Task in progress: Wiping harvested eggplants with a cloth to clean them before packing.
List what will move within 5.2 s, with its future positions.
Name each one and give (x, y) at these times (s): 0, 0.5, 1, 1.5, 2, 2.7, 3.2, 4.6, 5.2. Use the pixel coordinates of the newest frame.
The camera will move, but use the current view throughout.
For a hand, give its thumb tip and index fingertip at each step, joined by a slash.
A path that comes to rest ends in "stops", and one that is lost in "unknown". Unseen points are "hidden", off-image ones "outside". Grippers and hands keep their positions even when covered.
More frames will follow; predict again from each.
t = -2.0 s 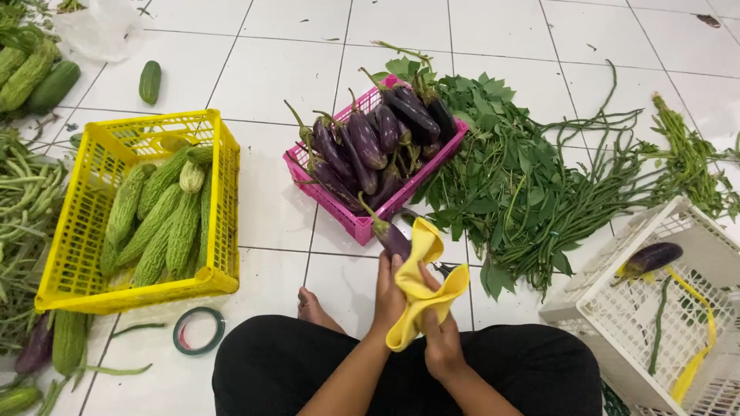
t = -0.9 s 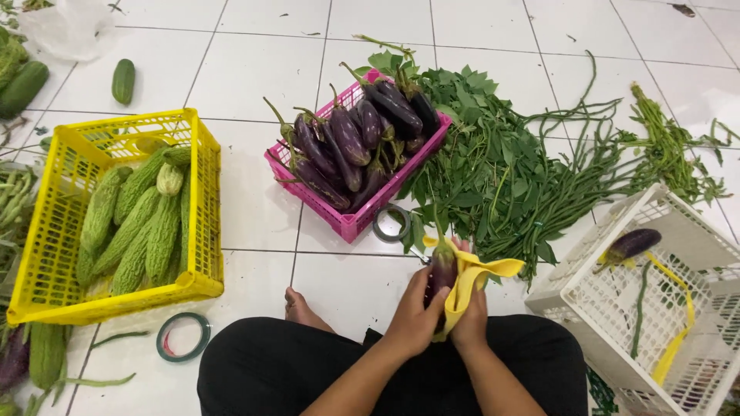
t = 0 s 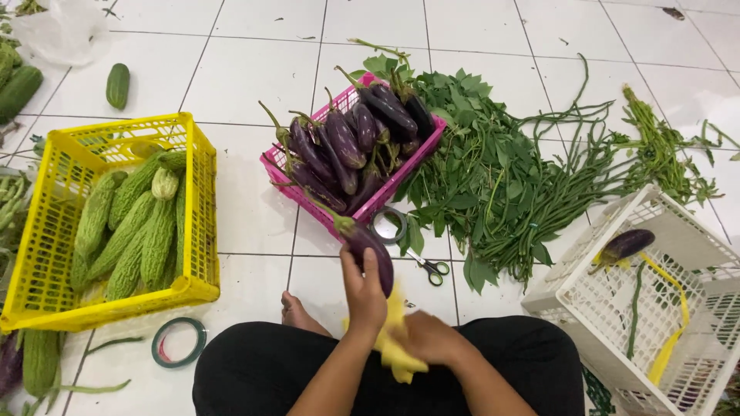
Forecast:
purple eggplant with green stem: (370, 254) (382, 255) (389, 254) (416, 266) (405, 256) (337, 256) (396, 268) (410, 261) (388, 253)
yellow cloth: (395, 337) (429, 265) (418, 277) (442, 272) (437, 295) (398, 267) (443, 265) (453, 281) (422, 272)
left hand: (368, 254)/(367, 237) (382, 255)/(378, 236) (396, 265)/(389, 245) (427, 281)/(401, 252) (423, 267)/(413, 263) (332, 257)/(328, 234) (406, 286)/(396, 251) (412, 283)/(401, 251) (376, 261)/(380, 247)
right hand: (395, 333)/(414, 345) (445, 271)/(433, 271) (412, 293)/(403, 285) (429, 270)/(414, 265) (434, 244)/(420, 235) (391, 299)/(386, 286) (436, 291)/(422, 273) (438, 279)/(431, 270) (418, 282)/(416, 271)

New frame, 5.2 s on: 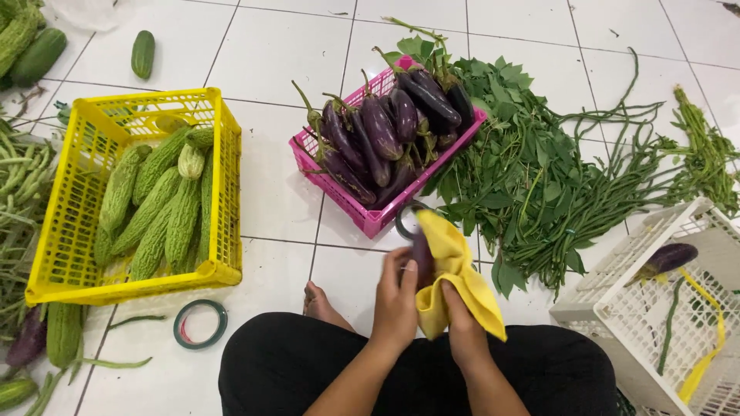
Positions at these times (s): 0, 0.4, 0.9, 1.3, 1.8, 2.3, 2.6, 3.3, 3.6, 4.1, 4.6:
purple eggplant with green stem: (422, 259) (432, 262) (477, 283) (431, 259) (463, 272) (466, 283) (437, 264) (435, 261) (393, 257) (423, 281) (426, 274)
yellow cloth: (453, 278) (467, 286) (508, 284) (466, 281) (503, 282) (497, 294) (468, 295) (456, 304) (422, 317) (488, 281) (455, 291)
left hand: (411, 266)/(413, 251) (431, 278)/(423, 248) (477, 313)/(475, 268) (442, 280)/(424, 250) (467, 298)/(454, 259) (456, 293)/(457, 282) (423, 276)/(428, 260) (416, 266)/(428, 258) (369, 252)/(396, 245) (412, 263)/(433, 258) (432, 275)/(435, 254)
right hand: (449, 290)/(445, 276) (465, 283)/(455, 276) (480, 277)/(471, 267) (459, 293)/(452, 279) (497, 287)/(473, 278) (478, 288)/(467, 260) (439, 300)/(435, 295) (460, 288)/(465, 262) (443, 294)/(456, 265) (518, 280)/(501, 258) (463, 307)/(453, 257)

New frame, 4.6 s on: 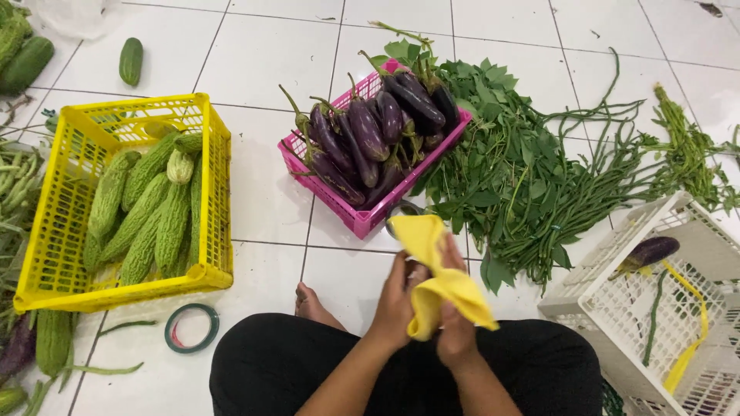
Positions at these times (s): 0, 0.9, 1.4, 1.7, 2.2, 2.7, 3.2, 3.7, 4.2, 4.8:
purple eggplant with green stem: (414, 268) (380, 223) (440, 268) (372, 229) (413, 276) (424, 267) (396, 281) (410, 273) (400, 275) (397, 257)
yellow cloth: (441, 282) (397, 287) (464, 276) (393, 289) (441, 288) (458, 278) (414, 329) (478, 262) (427, 270) (424, 282)
left hand: (419, 268)/(424, 248) (376, 254)/(382, 234) (441, 288)/(437, 257) (422, 273)/(421, 252) (428, 277)/(424, 253) (440, 286)/(414, 243) (417, 267)/(412, 264) (403, 257)/(402, 241) (391, 253)/(390, 237) (403, 256)/(393, 234)
right hand: (447, 297)/(439, 249) (397, 315)/(408, 260) (479, 292)/(461, 262) (389, 324)/(389, 274) (434, 300)/(450, 255) (457, 280)/(446, 269) (419, 283)/(399, 309) (495, 263)/(477, 246) (417, 304)/(403, 285) (425, 293)/(409, 280)

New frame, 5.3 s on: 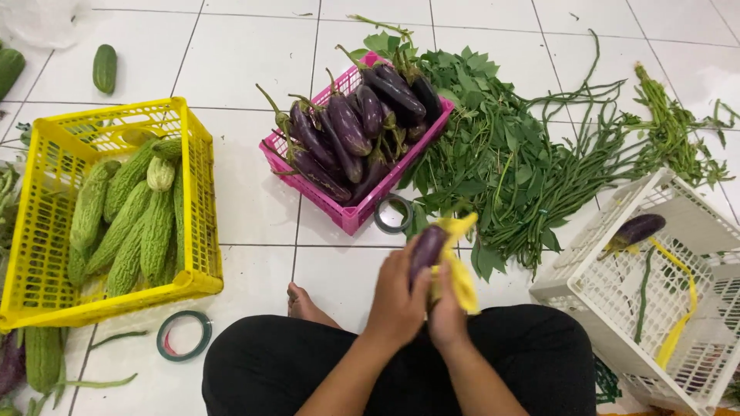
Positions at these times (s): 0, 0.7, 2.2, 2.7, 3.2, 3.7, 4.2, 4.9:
purple eggplant with green stem: (425, 254) (432, 255) (386, 248) (360, 235) (421, 277) (371, 249) (407, 264) (433, 255)
yellow cloth: (458, 266) (457, 277) (463, 266) (380, 284) (449, 274) (407, 292) (435, 262) (465, 268)
left hand: (428, 271)/(421, 239) (431, 268)/(425, 241) (390, 243)/(372, 227) (368, 252)/(374, 233) (445, 285)/(424, 254) (378, 244)/(358, 230) (394, 258)/(397, 231) (426, 268)/(426, 234)
right hand: (447, 268)/(426, 259) (457, 273)/(429, 260) (491, 252)/(480, 235) (392, 308)/(368, 272) (451, 268)/(426, 262) (418, 279)/(403, 274) (425, 273)/(414, 275) (459, 266)/(441, 257)

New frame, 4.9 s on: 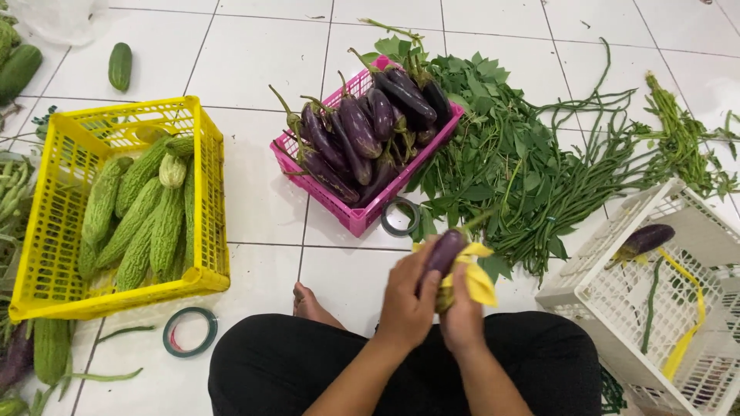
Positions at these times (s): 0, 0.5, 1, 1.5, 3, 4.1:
purple eggplant with green stem: (441, 259) (446, 266) (397, 240) (436, 274) (426, 257) (401, 269)
yellow cloth: (471, 273) (478, 266) (415, 278) (469, 267) (460, 282) (430, 265)
left hand: (433, 272)/(434, 238) (456, 292)/(445, 250) (399, 268)/(402, 239) (448, 290)/(428, 245) (427, 273)/(417, 239) (404, 260)/(403, 239)
right hand: (465, 270)/(446, 261) (488, 266)/(459, 256) (419, 292)/(407, 278) (470, 270)/(455, 264) (476, 268)/(451, 263) (433, 275)/(416, 276)

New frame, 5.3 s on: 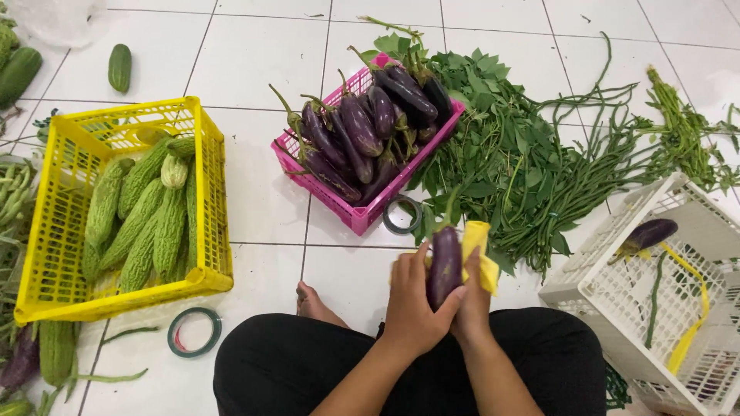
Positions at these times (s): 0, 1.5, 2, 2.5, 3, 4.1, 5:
purple eggplant with green stem: (444, 268) (442, 281) (360, 236) (427, 281) (403, 243) (452, 281) (382, 230)
yellow cloth: (478, 254) (467, 257) (390, 291) (449, 272) (438, 281) (486, 257) (412, 280)
left hand: (460, 291)/(429, 243) (451, 294)/(440, 257) (350, 249)/(350, 228) (423, 272)/(426, 251) (407, 265)/(398, 239) (453, 296)/(450, 261) (392, 270)/(396, 244)
right hand: (480, 255)/(453, 259) (468, 268)/(477, 234) (377, 317)/(389, 257) (445, 273)/(458, 231) (438, 280)/(434, 257) (491, 260)/(484, 247) (412, 296)/(407, 256)

